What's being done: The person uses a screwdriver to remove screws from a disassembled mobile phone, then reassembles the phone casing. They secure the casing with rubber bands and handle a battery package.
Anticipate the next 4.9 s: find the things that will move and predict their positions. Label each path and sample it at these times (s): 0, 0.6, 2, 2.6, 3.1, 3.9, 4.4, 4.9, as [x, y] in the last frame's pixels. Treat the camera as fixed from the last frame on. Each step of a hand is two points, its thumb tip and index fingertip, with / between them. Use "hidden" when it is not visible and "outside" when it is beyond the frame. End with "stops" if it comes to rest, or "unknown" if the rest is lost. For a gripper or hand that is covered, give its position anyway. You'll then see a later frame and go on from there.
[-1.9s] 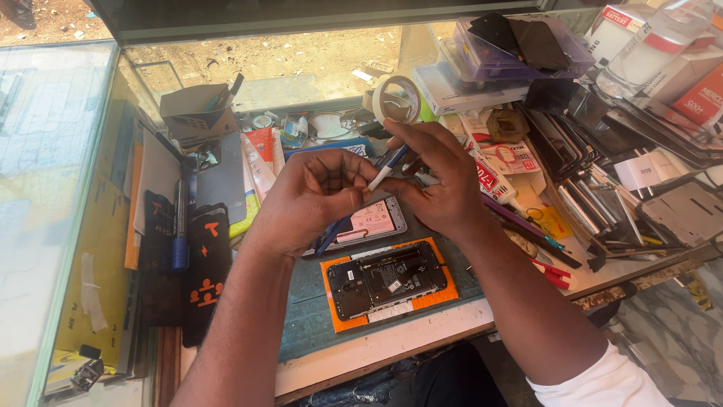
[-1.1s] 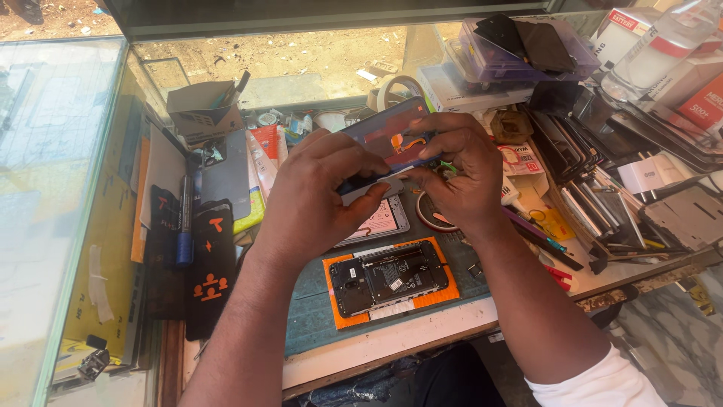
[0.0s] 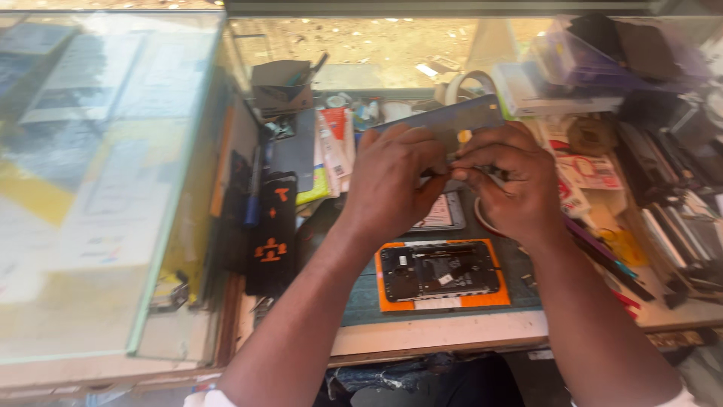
blue phone back cover: [438, 136] [436, 129] [440, 129] [472, 130] [439, 269] [460, 234] [476, 225] [518, 148]
black phone body with Dialax screen: [438, 271] [438, 271] [438, 271] [438, 271] [434, 275] [453, 245] [469, 234] [497, 154]
orange Dialax packet: [442, 277] [442, 277] [442, 277] [442, 277] [442, 277] [450, 259] [455, 251] [435, 280]
small piece of masking tape: hidden hidden [461, 166] [476, 157] [431, 287] [453, 246] [477, 234] [520, 138]
left hand: [443, 177]/[437, 175] [442, 172]/[438, 170] [445, 174]/[432, 171] [439, 146]/[422, 160] [346, 76]/[371, 115] [402, 92]/[418, 138] [417, 98]/[412, 117] [487, 160]/[461, 115]
right hand: [453, 175]/[460, 164] [451, 177]/[462, 156] [447, 187]/[487, 96] [457, 197]/[466, 114] [468, 298]/[427, 233] [480, 272]/[462, 197] [493, 259]/[496, 197] [516, 182]/[509, 139]

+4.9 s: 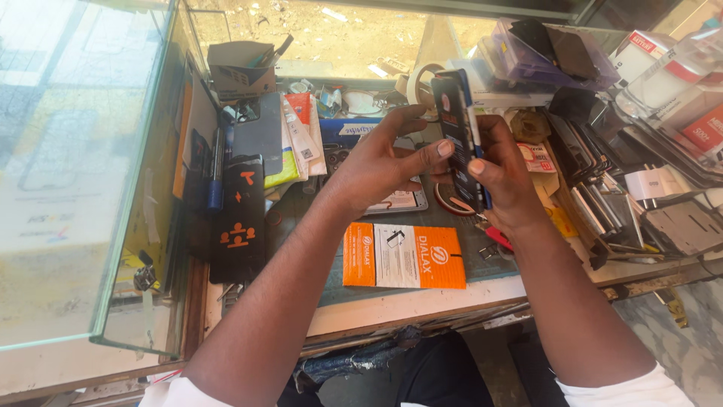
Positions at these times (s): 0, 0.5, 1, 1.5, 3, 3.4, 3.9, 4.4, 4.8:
blue phone back cover: [473, 136] [386, 125] [386, 135] [381, 136] [359, 115] [365, 107] [406, 173] [404, 202] [402, 245]
black phone body with Dialax screen: [458, 138] [379, 131] [381, 139] [378, 137] [362, 116] [367, 108] [412, 169] [411, 197] [408, 240]
small piece of masking tape: [474, 127] [378, 126] [372, 133] hidden [317, 114] [320, 109] [375, 150] [385, 172] [404, 210]
left hand: [448, 144]/[422, 105] [322, 120]/[396, 99] [320, 119]/[392, 101] [361, 108]/[373, 105] [349, 94]/[382, 70] [338, 87]/[366, 82] [409, 142]/[420, 136] [425, 179]/[426, 180] [432, 229]/[401, 231]
right hand: [472, 166]/[464, 128] [391, 165]/[402, 114] [387, 176]/[395, 115] [385, 189]/[389, 122] [405, 199]/[388, 194] [383, 196]/[373, 194] [438, 174]/[418, 194] [462, 148]/[461, 186] [432, 184]/[447, 207]

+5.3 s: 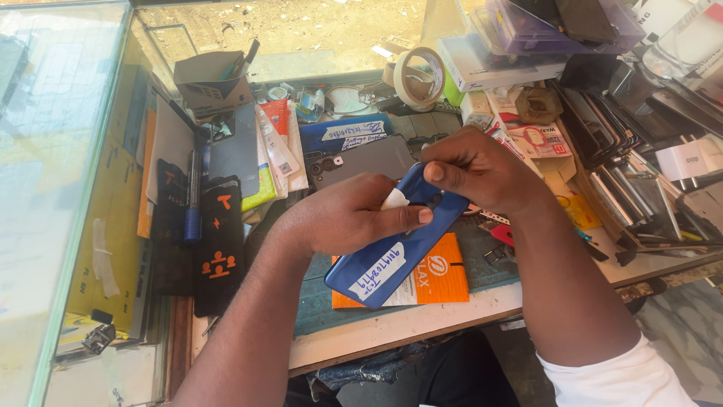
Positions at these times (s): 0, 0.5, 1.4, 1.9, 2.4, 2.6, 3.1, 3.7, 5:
blue phone back cover: [398, 237] [391, 168] [404, 94] [408, 105] [428, 101] [417, 102] [392, 119] [423, 104] [429, 104]
black phone body with Dialax screen: [398, 237] [391, 168] [400, 94] [405, 105] [426, 101] [414, 102] [390, 120] [421, 104] [426, 104]
small piece of masking tape: [394, 200] [361, 149] [407, 123] [402, 138] [414, 139] [411, 141] [411, 146] [422, 138] [416, 140]
left hand: [428, 219]/[394, 224] [397, 141]/[394, 155] [390, 133]/[395, 113] [392, 138]/[388, 118] [402, 142]/[395, 131] [398, 142]/[389, 133] [398, 138]/[386, 128] [410, 156]/[399, 131] [402, 154]/[395, 145]
right hand: [426, 176]/[436, 193] [415, 172]/[404, 106] [403, 150]/[393, 90] [391, 164]/[415, 74] [397, 157]/[436, 74] [400, 166]/[421, 77] [425, 170]/[386, 99] [414, 157]/[426, 80] [403, 157]/[450, 67]

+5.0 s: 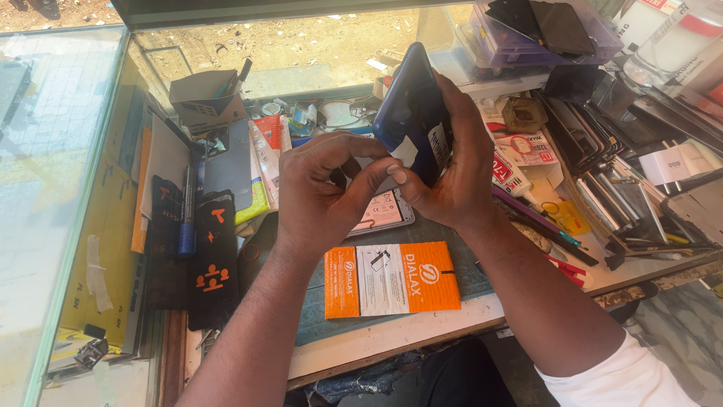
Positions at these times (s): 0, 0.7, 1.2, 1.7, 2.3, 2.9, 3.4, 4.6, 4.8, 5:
blue phone back cover: [416, 116] [351, 142] [359, 136] [357, 157] [358, 186] [362, 187] [376, 188] [350, 155] [361, 154] [372, 159]
black phone body with Dialax screen: [413, 116] [347, 145] [357, 136] [353, 157] [354, 186] [360, 187] [372, 188] [343, 155] [354, 154] [365, 158]
small piece of masking tape: [404, 151] [362, 152] [367, 151] [371, 150] [361, 167] [369, 172] [381, 185] [462, 139] [532, 275] [529, 336]
left hand: [391, 165]/[385, 156] [348, 129]/[302, 77] [391, 155]/[289, 77] [358, 140]/[303, 83] [323, 160]/[366, 127] [380, 191]/[361, 100] [421, 247]/[368, 103] [366, 178]/[330, 76] [378, 176]/[342, 86] [381, 182]/[352, 92]
right hand: [392, 169]/[435, 81] [382, 181]/[360, 139] [392, 146]/[381, 162] [365, 189]/[362, 148] [370, 179]/[373, 142] [378, 175]/[381, 161] [388, 174]/[394, 167] [476, 141]/[482, 133] [520, 275]/[542, 267] [522, 324]/[534, 324]

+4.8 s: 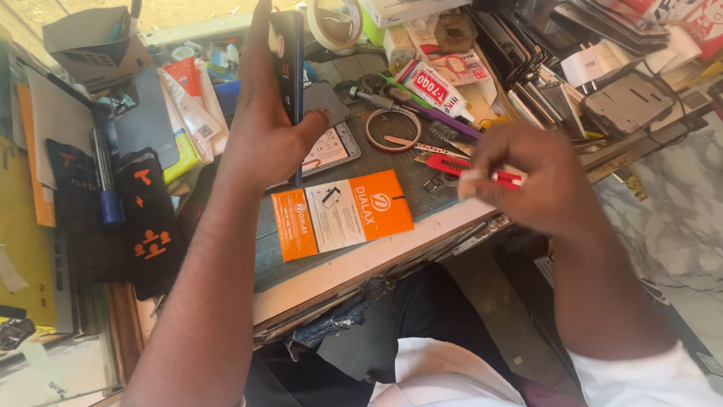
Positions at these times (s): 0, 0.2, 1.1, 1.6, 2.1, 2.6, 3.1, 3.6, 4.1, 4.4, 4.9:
blue phone back cover: [296, 93] [309, 97] [329, 107] [355, 144] [369, 161] [397, 173] [392, 173] [396, 176] [392, 173] [387, 171] [386, 199]
black phone body with Dialax screen: [288, 93] [301, 97] [322, 107] [355, 144] [369, 161] [397, 173] [392, 173] [396, 176] [392, 173] [387, 171] [387, 197]
small piece of masking tape: [471, 177] [477, 241] [459, 225] stops
small dark SIM tray: [433, 184] [433, 184] [431, 186] [424, 150] [429, 119] [449, 154] [436, 149] [436, 150] hidden hidden hidden
left hand: [319, 116]/[259, 13] [322, 122]/[272, 20] [341, 132]/[301, 40] [356, 180]/[368, 84] [380, 180]/[395, 122] [395, 164]/[410, 142] [392, 165]/[409, 142] [395, 165]/[412, 142] [391, 161]/[411, 133] [383, 193]/[406, 131] [402, 244]/[413, 179]
right hand: [465, 189]/[483, 178] [473, 237]/[483, 235] [443, 194]/[435, 178] [434, 151]/[436, 142] [441, 108]/[449, 100] [461, 151]/[480, 127] [445, 155]/[452, 134] [447, 160]/[452, 140] [433, 178]/[438, 154] [442, 182]/[435, 125] [429, 189]/[417, 168]

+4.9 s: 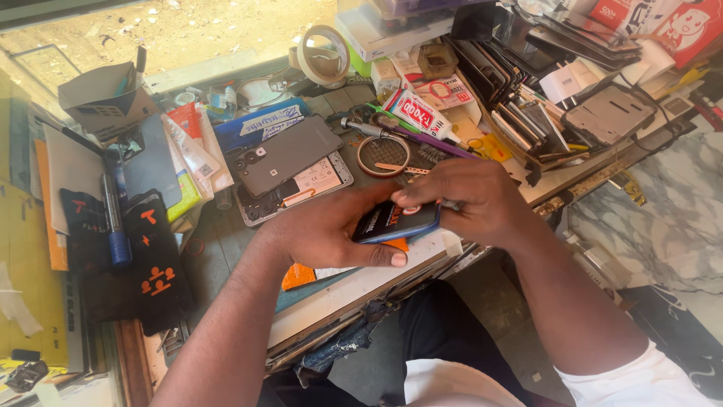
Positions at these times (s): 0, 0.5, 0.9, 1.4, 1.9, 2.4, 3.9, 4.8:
blue phone back cover: [382, 222] [359, 188] [340, 184] [386, 237] [405, 334] [388, 347] [391, 381] [362, 394]
black phone body with Dialax screen: [382, 219] [359, 185] [335, 180] [386, 237] [405, 334] [381, 349] [392, 386] [365, 397]
left hand: [398, 265]/[406, 200] [370, 214]/[369, 157] [351, 196]/[381, 148] [396, 275]/[402, 176] [440, 368]/[371, 275] [415, 366]/[357, 299] [381, 375]/[418, 344] [328, 401]/[388, 359]
right hand: [423, 209]/[409, 190] [440, 96]/[434, 88] [437, 100]/[441, 100] [470, 219]/[451, 209] [438, 300]/[421, 281] [406, 329]/[387, 304] [418, 327]/[397, 312] [370, 312]/[353, 312]

